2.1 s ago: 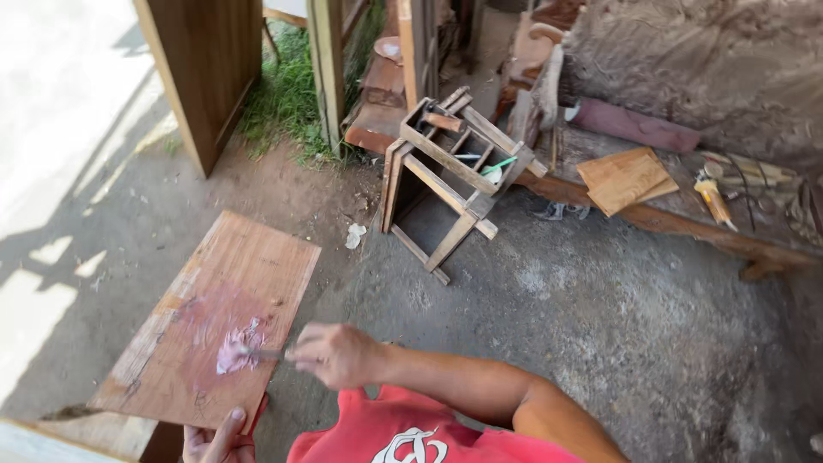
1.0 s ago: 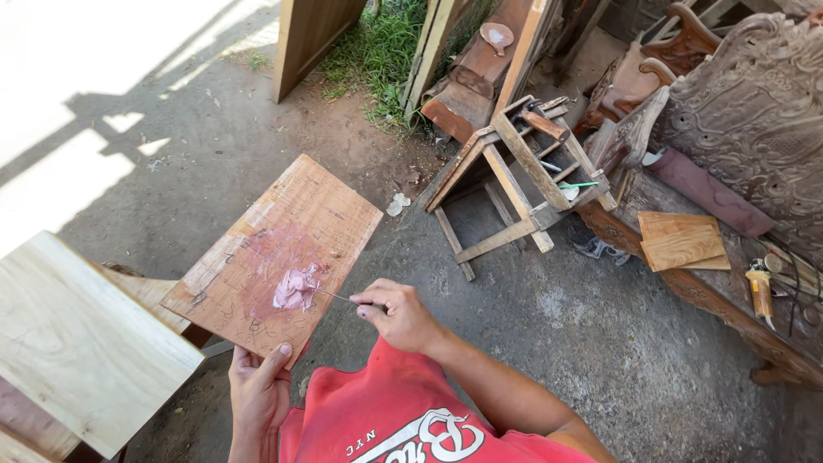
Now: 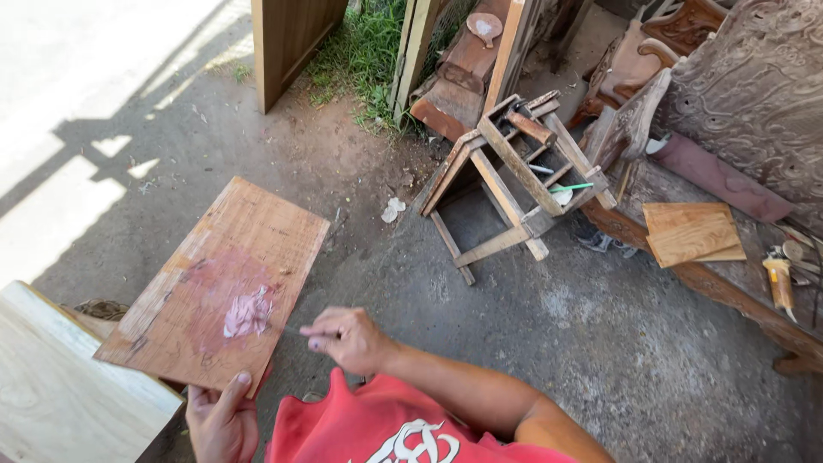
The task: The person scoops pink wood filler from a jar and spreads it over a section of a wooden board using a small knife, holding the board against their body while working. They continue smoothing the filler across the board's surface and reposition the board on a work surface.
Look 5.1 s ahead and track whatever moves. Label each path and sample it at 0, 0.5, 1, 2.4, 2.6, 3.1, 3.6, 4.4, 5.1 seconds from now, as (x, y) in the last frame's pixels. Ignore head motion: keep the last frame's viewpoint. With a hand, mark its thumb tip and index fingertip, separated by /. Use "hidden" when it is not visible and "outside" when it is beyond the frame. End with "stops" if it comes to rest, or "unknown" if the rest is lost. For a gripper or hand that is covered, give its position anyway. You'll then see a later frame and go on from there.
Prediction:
wooden board with pink filler: (221, 288) (207, 281) (201, 284) (146, 291) (118, 311) (70, 359) (112, 348) (134, 335) (159, 332)
small knife with dark handle: (296, 331) (287, 316) (255, 335) (258, 262) (232, 297) (160, 370) (214, 316) (223, 326) (221, 345)
left hand: (244, 380)/(211, 350) (232, 361)/(198, 325) (211, 382)/(178, 338) (198, 351)/(172, 336) (183, 371)/(153, 360) (148, 431)/(113, 417) (161, 426)/(129, 406) (179, 414)/(151, 394) (211, 400)/(180, 382)
right hand: (315, 339)/(306, 329) (303, 336)/(294, 327) (288, 342)/(280, 330) (254, 255)/(246, 249) (248, 291)/(237, 285) (193, 361)/(166, 358) (246, 315)/(233, 308) (251, 332)/(242, 326) (240, 342)/(218, 343)

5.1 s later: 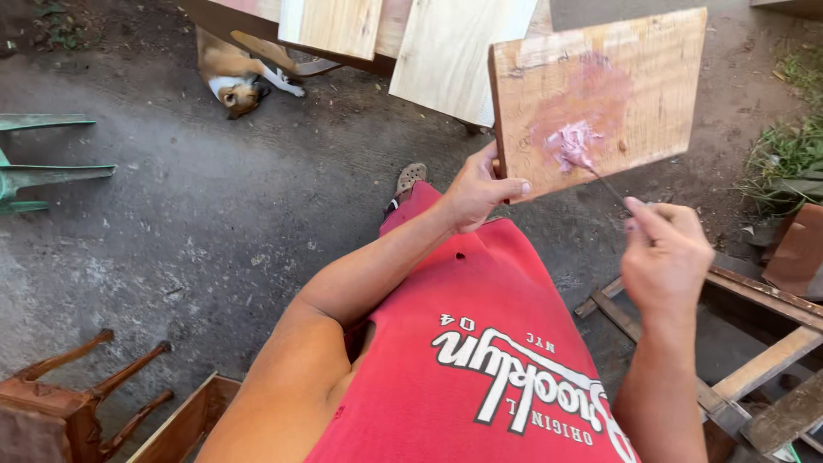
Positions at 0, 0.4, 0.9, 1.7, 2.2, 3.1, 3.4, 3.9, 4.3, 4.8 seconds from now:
wooden board with pink filler: (595, 105) (515, 92) (421, 91) (419, 101) (421, 98) (417, 92) (412, 84) (413, 84) (413, 91) (412, 91)
small knife with dark handle: (615, 193) (541, 172) (454, 145) (464, 141) (426, 150) (451, 139) (447, 145) (440, 154) (461, 128) (436, 154)
left hand: (528, 185)/(530, 139) (472, 168)/(468, 134) (404, 161)/(398, 133) (403, 166)/(398, 141) (405, 166)/(400, 142) (404, 157)/(402, 135) (401, 154)/(400, 132) (398, 157)/(398, 136) stops
right hand: (622, 212)/(620, 192) (546, 192)/(550, 174) (473, 166)/(470, 151) (474, 166)/(469, 148) (451, 167)/(445, 150) (461, 156)/(458, 142) (465, 158)/(462, 144) (458, 172)/(457, 162) (459, 156)/(455, 142) (457, 172)/(456, 159)

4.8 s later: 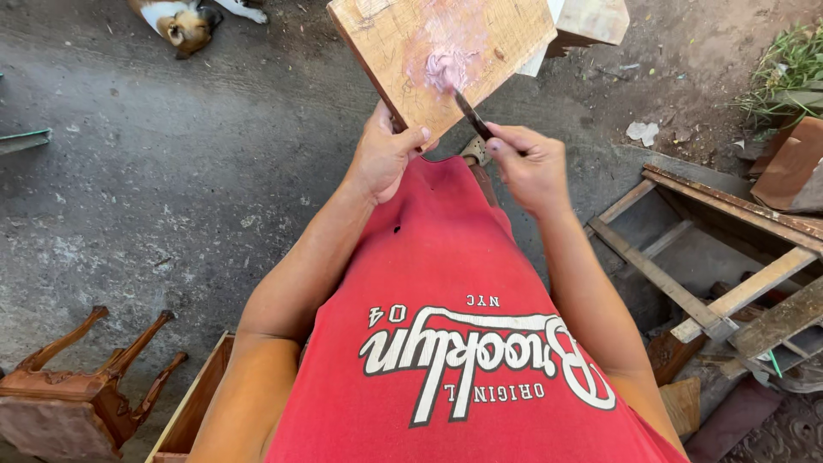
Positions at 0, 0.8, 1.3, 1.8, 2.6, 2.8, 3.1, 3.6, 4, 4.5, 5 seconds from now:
wooden board with pink filler: (442, 39) (444, 44) (448, 45) (445, 43) (449, 44) (449, 46) (440, 46) (421, 27) outside stops
small knife with dark handle: (472, 116) (505, 89) (510, 97) (478, 109) (483, 109) (481, 112) (496, 116) (502, 96) (504, 91) (466, 41) (461, 21)
left hand: (426, 130)/(418, 92) (420, 131)/(411, 96) (425, 129)/(417, 97) (423, 128)/(416, 96) (428, 129)/(421, 101) (427, 129)/(421, 103) (420, 133)/(398, 97) (384, 110)/(338, 86) (334, 54)/outside (289, 45)/(323, 56) (297, 77)/(280, 65)
right hand: (497, 137)/(496, 121) (522, 112)/(517, 95) (522, 127)/(515, 106) (501, 136)/(493, 115) (500, 142)/(493, 117) (497, 154)/(494, 124) (505, 147)/(509, 109) (524, 138)/(513, 100) (522, 135)/(514, 98) (481, 73)/(474, 51) (488, 77)/(479, 32)

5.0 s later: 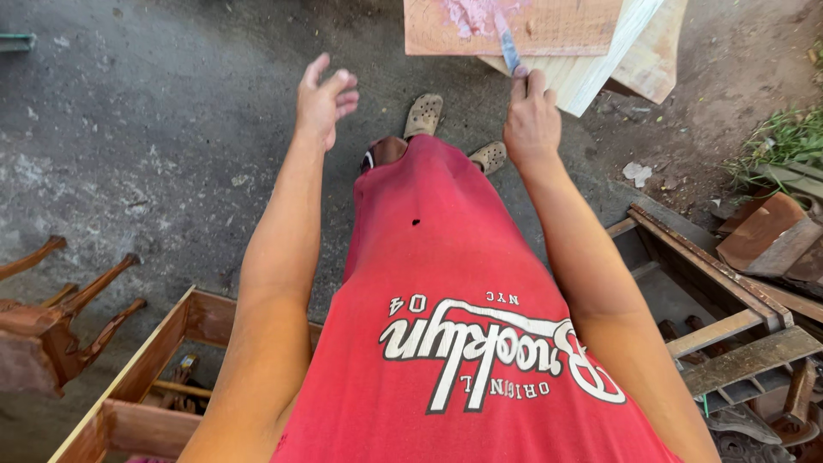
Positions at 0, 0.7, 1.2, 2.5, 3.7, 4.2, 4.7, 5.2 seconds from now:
wooden board with pink filler: (511, 17) (486, 33) hidden (448, 24) outside outside outside outside
small knife with dark handle: (509, 51) (564, 206) (544, 250) (450, 246) (532, 79) (509, 98) (549, 84) (530, 89)
left hand: (347, 68)/(328, 49) (404, 42)/(412, 17) unknown
right hand: (521, 108)/(523, 66) (557, 232)/(567, 218) (536, 267)/(539, 261) (433, 262)/(437, 258) (520, 110)/(531, 91) (493, 131)/(505, 120) (535, 103)/(554, 89) (508, 119)/(532, 102)

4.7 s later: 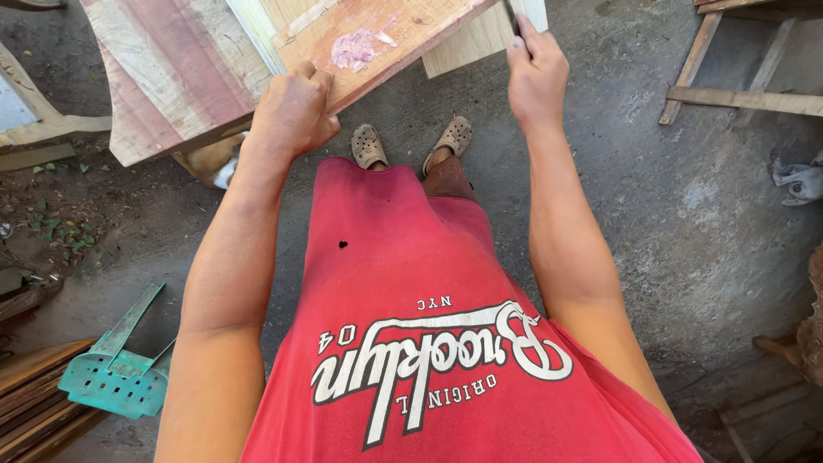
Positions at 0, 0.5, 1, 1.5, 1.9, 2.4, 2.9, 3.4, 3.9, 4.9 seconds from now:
wooden board with pink filler: (370, 26) (365, 28) (362, 37) (365, 31) (365, 36) (369, 34) (366, 31) (368, 27) (365, 37) (380, 48)
small knife with dark handle: (512, 18) (501, 38) (515, 65) (504, 112) (465, 52) (474, 107) (449, 61) (418, 42) (446, 70) (514, 60)
left hand: (328, 117)/(322, 89) (315, 106)/(311, 79) (315, 110)/(313, 80) (318, 110)/(317, 78) (321, 113)/(321, 75) (323, 110)/(323, 76) (318, 102)/(320, 75) (320, 101)/(324, 74) (320, 107)/(322, 77) (334, 117)/(336, 88)
right hand: (515, 43)/(520, 17) (506, 76)/(513, 44) (519, 108)/(521, 76) (510, 135)/(514, 109) (482, 92)/(483, 85) (486, 129)/(494, 105) (473, 102)/(465, 67) (456, 97)/(445, 60) (475, 113)/(463, 81) (533, 83)/(530, 60)

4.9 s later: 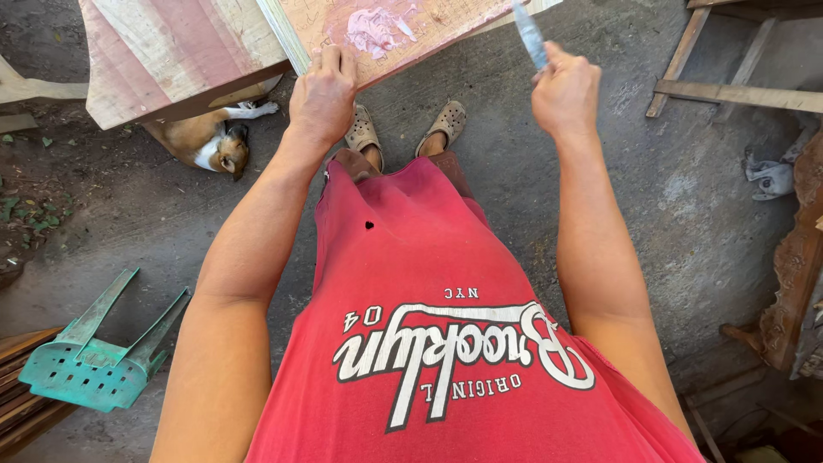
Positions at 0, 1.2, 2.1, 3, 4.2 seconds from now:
wooden board with pink filler: (392, 18) (380, 5) outside (393, 27) (413, 18)
small knife with dark handle: (531, 37) (518, 32) (417, 27) (495, 70) (461, 77)
left hand: (339, 90)/(343, 59) (327, 68)/(332, 37) (295, 48)/outside (346, 106)/(346, 70) (366, 88)/(367, 49)
right hand: (550, 63)/(547, 38) (523, 75)/(520, 38) (448, 61)/(445, 27) (518, 94)/(517, 75) (480, 108)/(475, 83)

